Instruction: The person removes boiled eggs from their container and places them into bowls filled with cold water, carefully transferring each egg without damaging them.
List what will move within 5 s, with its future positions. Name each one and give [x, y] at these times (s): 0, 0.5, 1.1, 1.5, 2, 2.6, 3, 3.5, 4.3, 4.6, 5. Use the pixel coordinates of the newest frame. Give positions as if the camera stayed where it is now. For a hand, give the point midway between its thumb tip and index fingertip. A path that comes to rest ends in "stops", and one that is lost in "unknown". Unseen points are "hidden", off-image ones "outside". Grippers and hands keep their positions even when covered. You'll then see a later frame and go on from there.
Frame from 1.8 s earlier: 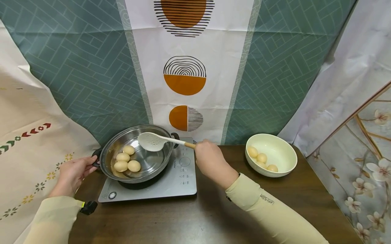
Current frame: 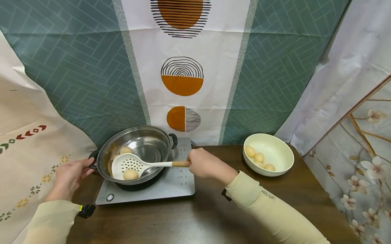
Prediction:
white slotted spoon with wooden handle: [154, 165] [156, 162] [166, 152] [170, 151] [174, 149] [188, 146] [201, 144] [219, 145] [257, 149] [273, 152] [287, 156]
light brown egg: [131, 175] [129, 169] [139, 153] [143, 151] [148, 148] [161, 142] [175, 138] [193, 137] [232, 138] [249, 139] [262, 143]
right hand: [186, 168] [188, 167] [195, 165] [198, 164] [202, 163] [215, 163] [228, 163] [247, 166] [284, 173] [302, 178] [316, 182]

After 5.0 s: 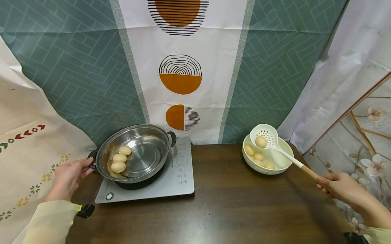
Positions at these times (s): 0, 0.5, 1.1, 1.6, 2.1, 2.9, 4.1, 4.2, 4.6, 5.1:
white slotted spoon with wooden handle: [286, 155] [290, 157] [288, 157] [287, 154] [288, 151] [291, 142] [235, 130] [229, 128] [204, 128] [179, 133]
right hand: [316, 180] [320, 182] [317, 180] [316, 175] [321, 172] [325, 167] [270, 153] [263, 151] [238, 148] [212, 149]

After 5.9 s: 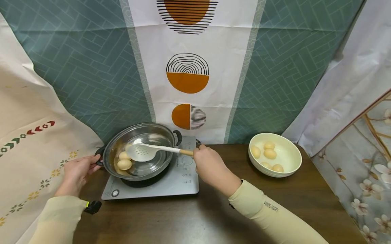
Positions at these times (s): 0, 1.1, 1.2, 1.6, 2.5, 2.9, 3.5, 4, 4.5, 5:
white slotted spoon with wooden handle: [165, 148] [158, 159] [157, 160] [156, 163] [165, 155] [168, 155] [169, 154] [172, 151] [184, 149] [202, 146]
light brown egg: [125, 165] [131, 172] [130, 173] [129, 171] [140, 156] [142, 155] [143, 153] [145, 150] [158, 146] [176, 141]
right hand: [195, 159] [185, 172] [185, 173] [186, 171] [195, 167] [198, 168] [200, 168] [203, 166] [215, 167] [232, 166]

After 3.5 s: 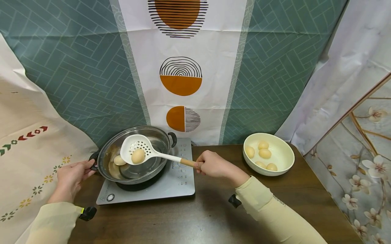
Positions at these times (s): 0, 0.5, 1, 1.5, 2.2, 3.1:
white slotted spoon with wooden handle: [164, 156] [166, 153] [178, 150] [196, 147] [228, 145] [276, 148]
light brown egg: [138, 156] [140, 152] [153, 148] [170, 143] [203, 137] [253, 135]
right hand: [194, 169] [197, 167] [209, 167] [226, 166] [257, 168] [303, 176]

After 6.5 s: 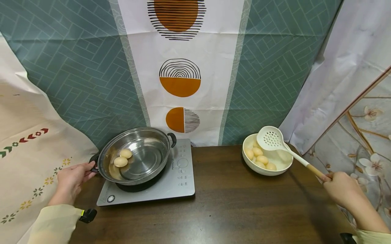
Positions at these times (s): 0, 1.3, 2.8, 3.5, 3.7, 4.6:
white slotted spoon with wooden handle: [293, 155] [210, 132] [152, 151] [149, 161] [148, 165] [155, 158]
light brown egg: [120, 162] [120, 162] [120, 162] [127, 175] [125, 177] [129, 162]
right hand: [319, 178] [240, 151] [175, 165] [174, 172] [175, 174] [184, 165]

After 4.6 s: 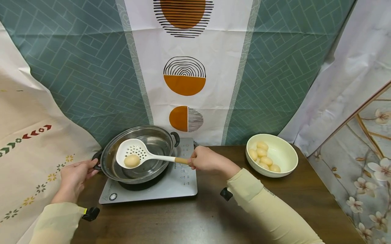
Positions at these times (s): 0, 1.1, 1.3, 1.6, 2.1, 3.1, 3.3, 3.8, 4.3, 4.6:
white slotted spoon with wooden handle: [159, 157] [175, 150] [180, 149] [189, 147] [204, 144] [234, 144] [241, 146] [252, 146] [265, 148] [277, 150]
light brown egg: [132, 161] [149, 151] [154, 149] [162, 146] [177, 140] [208, 136] [214, 136] [225, 134] [239, 135] [250, 135]
right hand: [188, 166] [204, 162] [210, 162] [219, 162] [234, 161] [264, 167] [270, 169] [280, 170] [294, 173] [306, 176]

